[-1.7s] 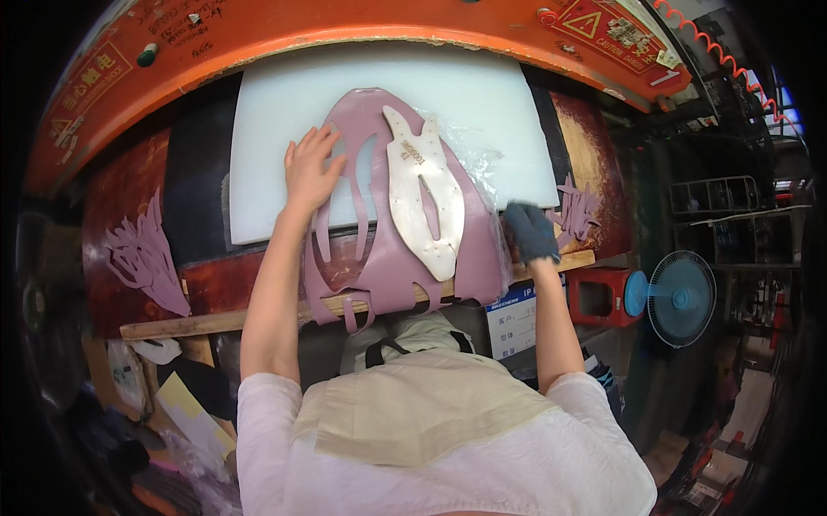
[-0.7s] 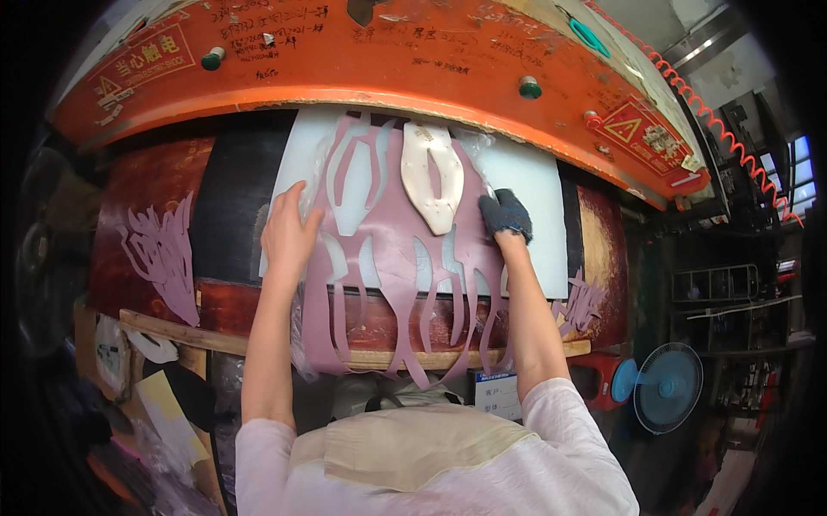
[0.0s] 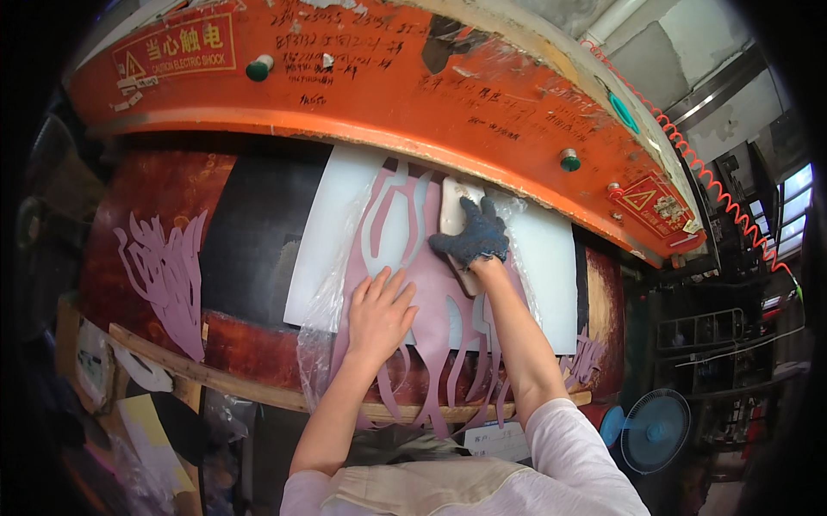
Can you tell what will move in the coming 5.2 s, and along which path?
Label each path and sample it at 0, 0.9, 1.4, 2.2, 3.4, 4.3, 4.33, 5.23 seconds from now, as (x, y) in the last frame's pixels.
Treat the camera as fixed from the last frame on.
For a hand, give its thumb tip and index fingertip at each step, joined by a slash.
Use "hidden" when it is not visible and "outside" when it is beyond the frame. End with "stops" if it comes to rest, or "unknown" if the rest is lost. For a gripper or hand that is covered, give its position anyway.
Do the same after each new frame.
cream-backed cutting die: (463, 232) (460, 251) (458, 248) (469, 251) (460, 250) stops
pink sheet with cutouts: (426, 286) (427, 314) (426, 314) (431, 303) (431, 304) (425, 299) stops
left hand: (413, 308)/(411, 287) (411, 313)/(414, 300) (410, 312)/(413, 301) (415, 331)/(410, 311) (406, 342)/(406, 323) (419, 241)/(409, 206) stops
right hand: (436, 243)/(467, 199) (426, 248)/(469, 224) (421, 251)/(465, 223) (439, 266)/(467, 234) (510, 321)/(523, 313) (435, 272)/(466, 234) stops

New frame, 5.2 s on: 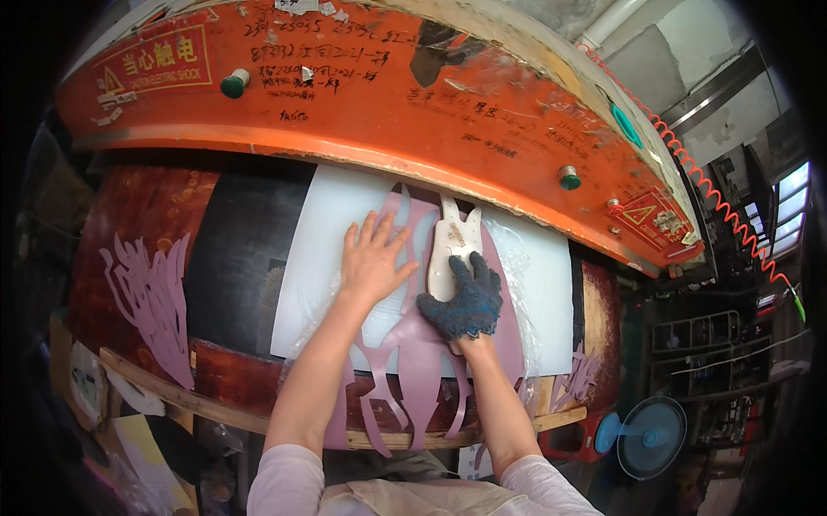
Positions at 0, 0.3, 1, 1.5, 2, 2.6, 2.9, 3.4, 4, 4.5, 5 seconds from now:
cream-backed cutting die: (456, 268) (455, 274) (451, 268) (463, 269) (456, 272) (481, 279) stops
pink sheet with cutouts: (416, 322) (409, 327) (408, 322) (431, 332) (419, 331) (395, 330) (396, 328) (396, 327) (437, 330) (438, 334) (453, 322)
red sliding press table with wooden edge: (362, 402) (362, 402) (362, 402) (362, 402) (362, 402) (362, 402) (362, 402) (362, 402) (362, 402) (362, 402) (374, 383)
left hand: (414, 263)/(404, 228) (408, 261)/(400, 227) (407, 229)/(405, 209) (421, 232)/(416, 204) (416, 229)/(414, 205) (317, 424)/(304, 398) (344, 404)/(332, 383) (356, 366)/(343, 354) (432, 330)/(420, 318) (376, 413)/(363, 380) (385, 423)/(373, 408)
right hand: (427, 301)/(456, 261) (483, 284)/(485, 270) (424, 298)/(475, 254) (428, 296)/(464, 258) (440, 288)/(466, 259) (501, 361)/(516, 345) (492, 345)/(522, 328) (515, 353)/(524, 351) (546, 344)/(543, 349) (540, 354)/(545, 361) (545, 346)/(547, 353)

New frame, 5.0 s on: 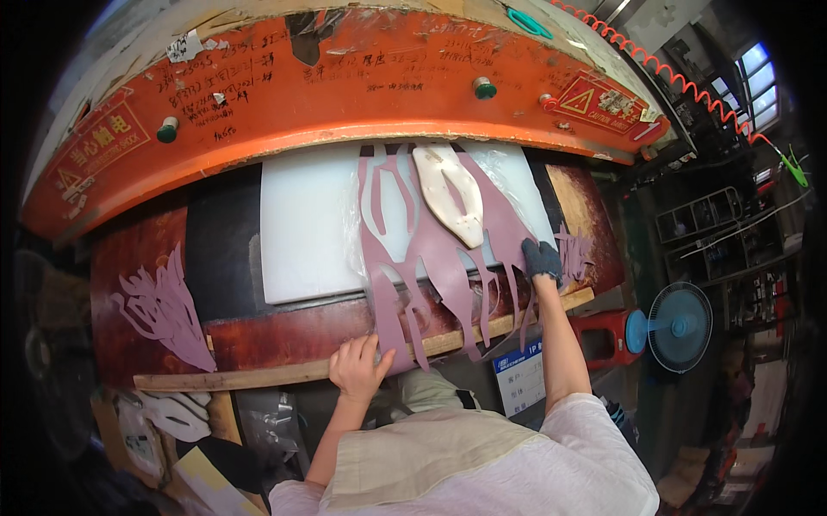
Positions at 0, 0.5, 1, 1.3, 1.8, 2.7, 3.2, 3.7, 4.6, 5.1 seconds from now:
cream-backed cutting die: (451, 193) (451, 193) hidden hidden hidden (467, 287) (516, 337) (506, 340) (541, 348) (541, 348)
pink sheet with cutouts: (442, 252) (433, 247) (433, 247) (433, 247) (433, 247) (433, 247) (433, 247) (433, 247) (433, 247) (457, 333)
pink cut-out piece: hidden hidden hidden hidden hidden hidden (499, 373) (488, 376) (454, 394) (358, 487)
red sliding press table with wooden edge: (381, 325) (379, 290) (378, 269) (385, 266) (382, 270) (388, 400) (354, 412) stops
left hand: (390, 350)/(375, 338) (387, 345)/(365, 330) (379, 320)/(355, 303) (377, 320)/(352, 302) (381, 343)/(359, 324) (405, 450)/(394, 455) (390, 469)/(386, 471) (490, 388)/(487, 386) (437, 417)/(442, 414) (319, 494)/(327, 495)
right hand: (526, 240)/(534, 249) (528, 235)/(526, 228) (490, 361)/(489, 360) (488, 395)/(487, 396) (489, 384)/(488, 383) (448, 357)/(486, 304) (529, 369)/(506, 342) (521, 352)/(506, 337) (440, 426)/(442, 400) (563, 289)/(554, 291)

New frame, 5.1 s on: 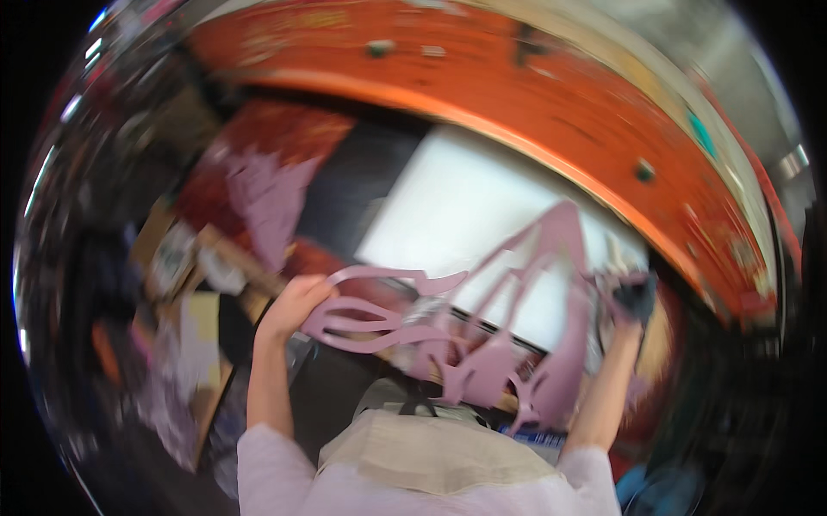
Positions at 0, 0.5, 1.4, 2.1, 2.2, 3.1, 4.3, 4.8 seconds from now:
pink cut-out piece: (375, 310) (224, 166) (261, 178) (245, 140) (249, 152) (259, 180) (275, 202) hidden
stack of pink cut pieces: (267, 200) (267, 200) (267, 200) (267, 200) (267, 200) (267, 200) (274, 205) (284, 195)
left hand: (331, 285)/(333, 301) (202, 169)/(216, 165) (263, 186)/(256, 187) (212, 125)/(219, 121) (218, 143)/(225, 139) (257, 199)/(246, 203) (266, 221)/(275, 209) (280, 234)/(275, 217)
right hand: (645, 275)/(638, 271) (565, 314)/(568, 300) (564, 314)/(571, 306) (564, 314)/(571, 307) (563, 315)/(571, 307) (561, 315)/(570, 308) (562, 313)/(570, 309) (554, 318)/(563, 309)

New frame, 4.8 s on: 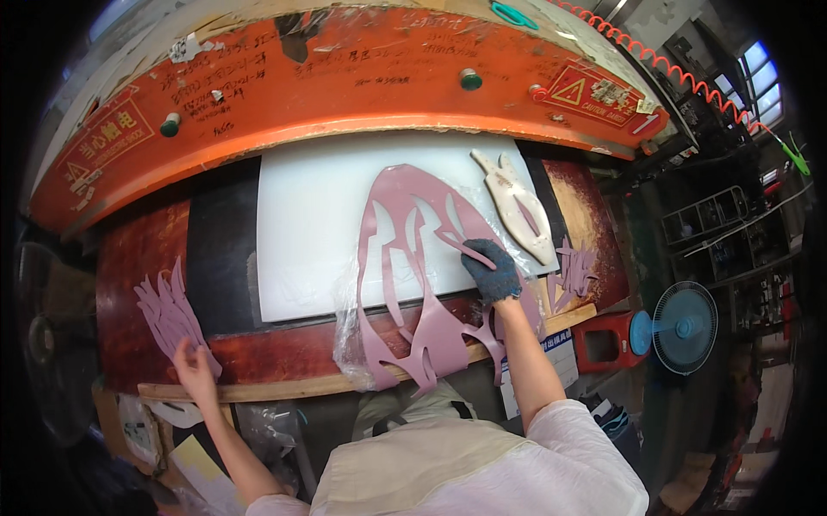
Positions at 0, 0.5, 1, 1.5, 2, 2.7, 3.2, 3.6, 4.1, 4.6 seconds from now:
pink sheet with cutouts: (426, 284) (438, 278) (472, 295) (493, 302) (473, 343) (667, 442) (724, 419) (699, 477) (653, 421) (653, 421)
stack of pink cut pieces: (174, 319) (161, 266) stops
left hand: (197, 347)/(183, 336) (379, 343)/(359, 321) (358, 344)/(350, 320) (375, 330)/(373, 314) (371, 318)/(361, 308) (665, 350)/(665, 332) unknown
right hand: (465, 260)/(469, 246) (474, 232)/(491, 204) (510, 295)/(522, 287) (535, 315)/(534, 306) (485, 375)/(481, 360) (647, 473)/(648, 468) unknown

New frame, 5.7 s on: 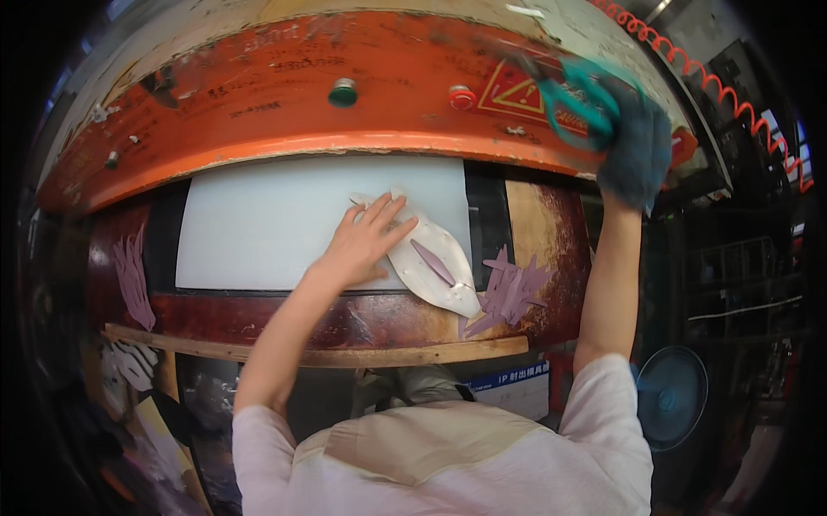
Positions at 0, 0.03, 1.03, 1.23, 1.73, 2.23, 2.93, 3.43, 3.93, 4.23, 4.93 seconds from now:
cream-backed cutting die: (425, 258) (426, 259) (429, 265) (434, 269) (485, 288) (488, 303) (490, 304) (491, 306) (499, 306) (496, 305) (492, 306)
teal-handled scissors: (569, 93) (588, 142) (482, 332) (491, 343) (533, 346) (561, 305) (542, 291) (530, 286) (547, 293) (569, 276) (545, 275)
left hand: (383, 275)/(408, 228) (384, 269)/(415, 219) (382, 290)/(407, 236) (388, 299)/(409, 249) (471, 287)/(471, 305) (455, 294)/(499, 321) (460, 300)/(503, 325) (461, 300)/(502, 325) (477, 299)/(515, 321) (470, 300)/(509, 321) (467, 299)/(506, 325)
right hand: (594, 87)/(590, 85) (617, 123)/(607, 123) (515, 334)/(509, 333) (520, 349)/(518, 350) (557, 348)/(549, 344) (582, 305)/(581, 302) (551, 289)/(553, 283) (527, 286)/(533, 282) (557, 280)/(556, 280) (586, 261)/(586, 263) (551, 267)/(557, 268)

